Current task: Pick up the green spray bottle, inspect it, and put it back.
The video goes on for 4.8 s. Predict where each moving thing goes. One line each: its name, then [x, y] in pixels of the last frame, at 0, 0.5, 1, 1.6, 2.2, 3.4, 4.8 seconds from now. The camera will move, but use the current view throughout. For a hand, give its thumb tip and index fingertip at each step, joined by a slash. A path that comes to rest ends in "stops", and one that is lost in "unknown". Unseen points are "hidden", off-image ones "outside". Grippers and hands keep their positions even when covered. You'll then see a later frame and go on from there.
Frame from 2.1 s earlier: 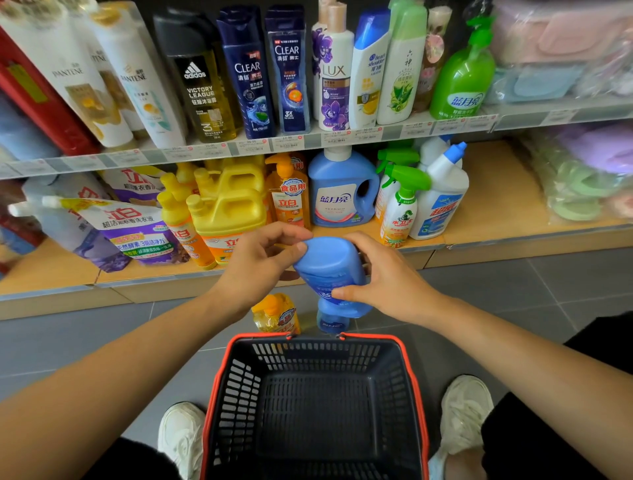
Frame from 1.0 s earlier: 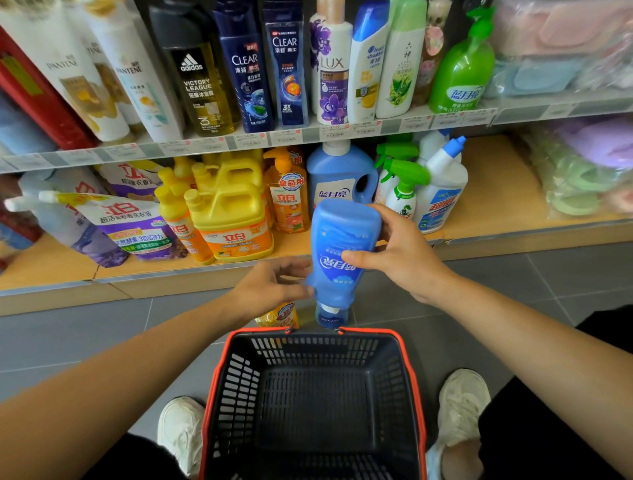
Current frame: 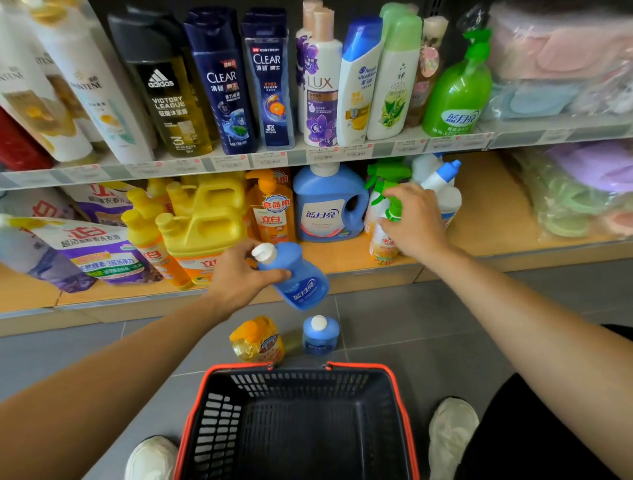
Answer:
small blue detergent bottle: [296, 278] [299, 305] [287, 323] stops
spray bottle with green trigger: [389, 230] [383, 226] [377, 228] [339, 282] [339, 347] [338, 346] [330, 380]
left hand: [288, 273]/[271, 256] [299, 312]/[296, 290] [299, 299]/[296, 278] [337, 320]/[325, 278] [352, 384]/[318, 329] [300, 313]/[302, 289] [264, 279]/[259, 266]
right hand: [382, 220]/[386, 196] [385, 207]/[382, 187] [382, 214]/[377, 188] [365, 214]/[367, 201] [339, 268]/[334, 268] [319, 305]/[319, 291] [310, 320]/[300, 310]

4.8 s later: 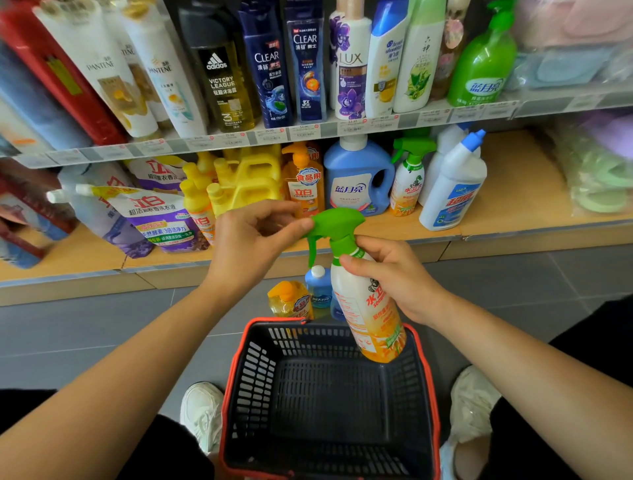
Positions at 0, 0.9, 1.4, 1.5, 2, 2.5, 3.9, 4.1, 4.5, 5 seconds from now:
spray bottle with green trigger: [360, 292] [343, 268] [336, 266] [334, 268] [326, 271] [342, 255] [346, 271] [349, 263] [350, 261] [344, 264]
left hand: [305, 218]/[300, 210] [292, 206]/[301, 197] [321, 228]/[316, 226] [316, 224]/[319, 219] [324, 222]/[308, 227] [309, 237]/[321, 232] [323, 249]/[326, 238] [324, 249]/[328, 218] [330, 262]/[331, 241] [304, 234]/[309, 223]
right hand: [342, 259]/[333, 254] [337, 302]/[331, 247] [314, 287]/[334, 238] [312, 291]/[329, 239] [301, 296]/[324, 248] [326, 268]/[343, 238] [347, 303]/[339, 246] [345, 295]/[343, 239] [340, 289]/[342, 234] [340, 290]/[339, 234]

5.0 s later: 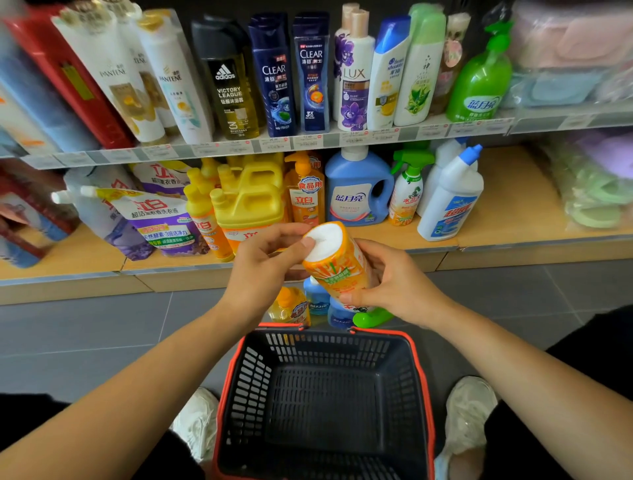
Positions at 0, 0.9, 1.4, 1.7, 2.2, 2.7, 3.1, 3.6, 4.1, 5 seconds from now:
spray bottle with green trigger: [344, 270] [359, 257] [368, 246] [365, 243] [368, 271] [371, 276] [371, 275] [380, 287] stops
spray bottle with green trigger: [408, 189] [408, 189] [408, 189] [408, 189] [407, 184] [394, 192] [400, 194] [390, 201] [368, 281] [365, 294]
left hand: [306, 240]/[310, 230] [334, 331]/[331, 300] [321, 261]/[318, 250] [350, 239]/[348, 225] [374, 266]/[371, 254] [379, 274]/[378, 260] [369, 271]/[367, 256] [362, 183]/[359, 158] [335, 236]/[338, 235] [337, 262]/[337, 237]
right hand: [339, 296]/[339, 242] [358, 258]/[382, 203] [396, 238]/[405, 231] [398, 229]/[408, 224] [393, 188]/[422, 167] [392, 199]/[424, 169] [401, 195]/[402, 169] [395, 187]/[385, 149] [360, 262]/[350, 226] [365, 266]/[358, 233]

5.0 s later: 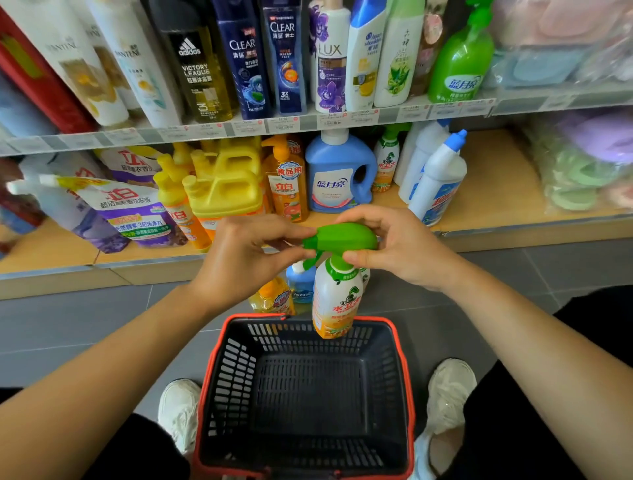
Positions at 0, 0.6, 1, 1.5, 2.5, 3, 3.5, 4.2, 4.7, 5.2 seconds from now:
spray bottle with green trigger: [338, 283] [342, 279] [336, 272] [333, 265] [344, 267] [347, 268] [340, 270] [309, 203] [310, 210] [340, 248]
left hand: [311, 250]/[311, 224] [306, 229]/[314, 232] [315, 240]/[322, 219] [348, 281]/[324, 251] [365, 292]/[344, 266] [360, 282]/[359, 274] [359, 275]/[352, 271] [295, 205]/[310, 201] [293, 218]/[297, 231] [327, 265]/[331, 222]
right hand: [341, 254]/[332, 220] [343, 253]/[335, 220] [351, 234]/[347, 201] [351, 219]/[355, 199] [346, 221]/[357, 235] [353, 207]/[341, 211] [346, 210]/[353, 235] [324, 276]/[320, 252] [342, 250]/[361, 193] [337, 254]/[355, 192]

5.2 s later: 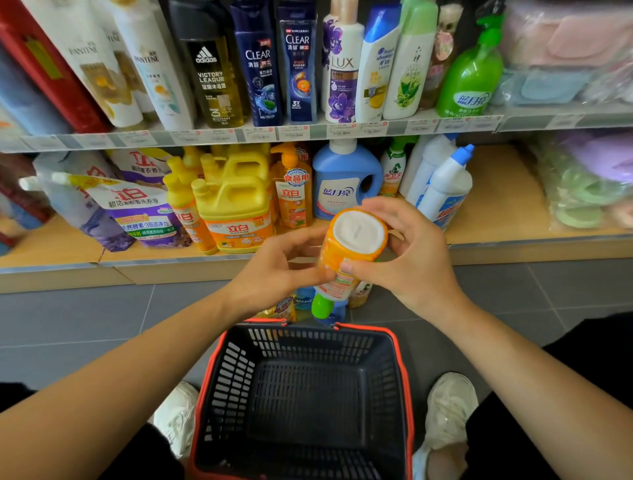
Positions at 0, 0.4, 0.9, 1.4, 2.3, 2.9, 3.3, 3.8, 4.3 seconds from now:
spray bottle with green trigger: [361, 293] [361, 293] [361, 293] [361, 293] [361, 293] [356, 273] [367, 276] [376, 289] [379, 295]
spray bottle with green trigger: [346, 257] [349, 272] [335, 280] [338, 280] [354, 242] [310, 234] [325, 246] [339, 274] [345, 272]
left hand: [332, 273]/[338, 230] [328, 242]/[341, 252] [341, 262]/[323, 271] [332, 265]/[334, 257] [307, 270]/[307, 252] [297, 210]/[293, 198] [322, 226]/[317, 212] [343, 274]/[344, 257] [334, 260]/[329, 267]
right hand: [343, 263]/[363, 202] [341, 266]/[349, 219] [320, 306]/[324, 241] [323, 299]/[329, 238] [405, 208]/[407, 220] [356, 275]/[357, 247] [371, 274]/[371, 263] [381, 286]/[380, 271] [379, 189]/[395, 178]

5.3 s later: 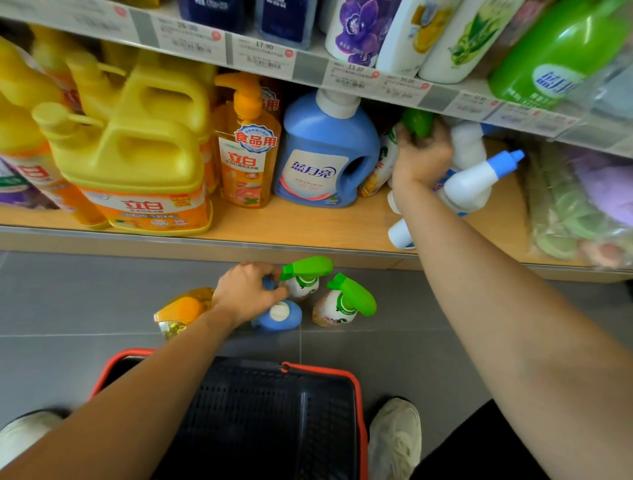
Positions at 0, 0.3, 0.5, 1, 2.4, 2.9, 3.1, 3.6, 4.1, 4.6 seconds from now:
spray bottle with green trigger: [391, 154] [394, 162] [396, 190] [377, 246] [348, 399] [354, 421] [352, 420] [341, 433] [327, 382] [340, 353]
left hand: [286, 287]/[278, 282] [286, 287]/[278, 282] [290, 285]/[282, 257] [350, 214]/[343, 164] [310, 380]/[310, 343] [308, 356]/[306, 313] [289, 342]/[307, 307] [286, 367]/[325, 336] [308, 414]/[302, 315] [349, 435]/[332, 343]
right hand: [400, 126]/[425, 119] [406, 152]/[425, 152] [414, 173]/[432, 169] [410, 215]/[414, 160] [336, 364]/[339, 297] [339, 360]/[346, 301] [341, 357]/[348, 304] [360, 373]/[360, 319] [412, 311]/[393, 256] [384, 298]/[368, 266]

